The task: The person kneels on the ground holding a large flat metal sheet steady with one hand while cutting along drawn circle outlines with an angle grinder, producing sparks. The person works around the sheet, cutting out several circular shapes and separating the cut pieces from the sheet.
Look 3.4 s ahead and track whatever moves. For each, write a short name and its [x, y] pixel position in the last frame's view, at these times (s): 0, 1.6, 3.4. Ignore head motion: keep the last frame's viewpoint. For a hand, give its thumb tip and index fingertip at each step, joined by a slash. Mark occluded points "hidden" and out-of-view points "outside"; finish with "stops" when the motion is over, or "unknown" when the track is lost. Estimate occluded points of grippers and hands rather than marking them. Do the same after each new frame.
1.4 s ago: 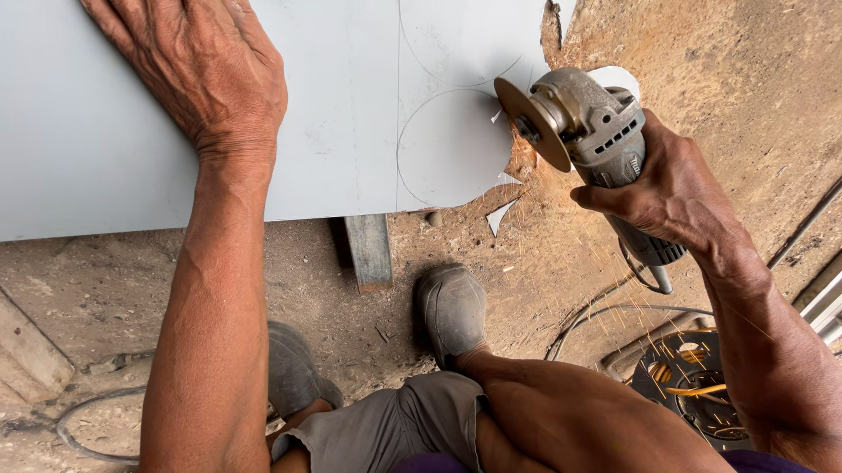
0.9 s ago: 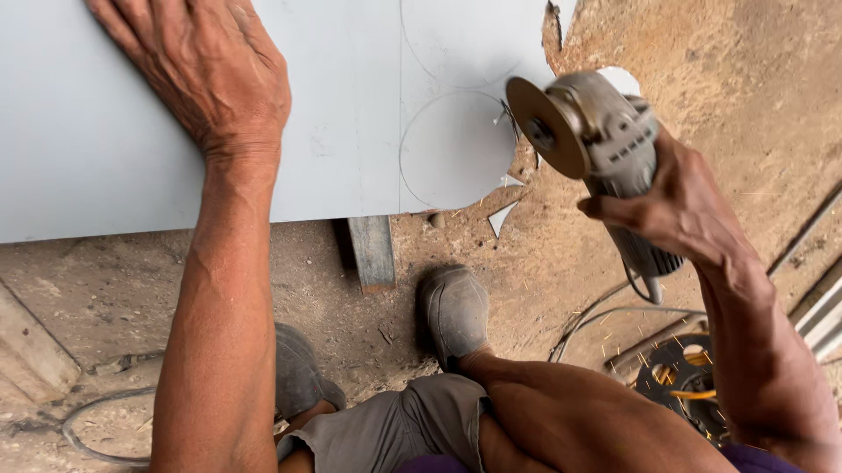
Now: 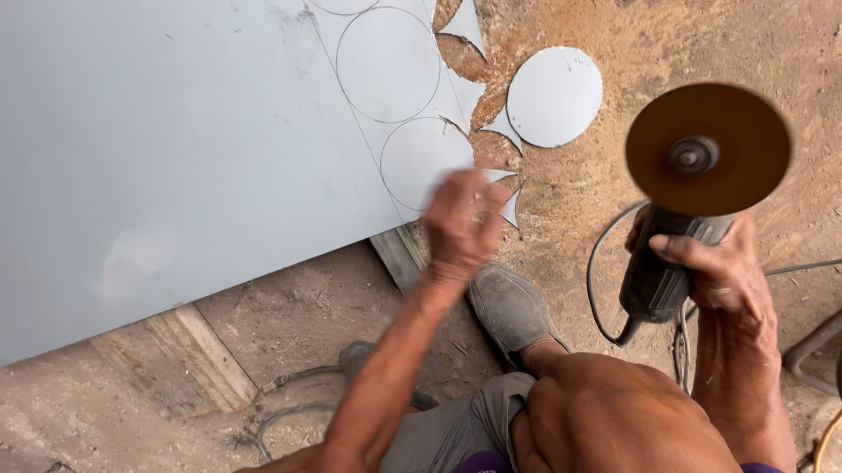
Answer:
angle grinder: [684, 210] [661, 120] hidden
left hand: [497, 187]/[488, 169] [635, 283]/[613, 218] [318, 381]/[276, 326]
right hand: [657, 247]/[656, 205] [630, 161]/[658, 128] [463, 269]/[456, 206]

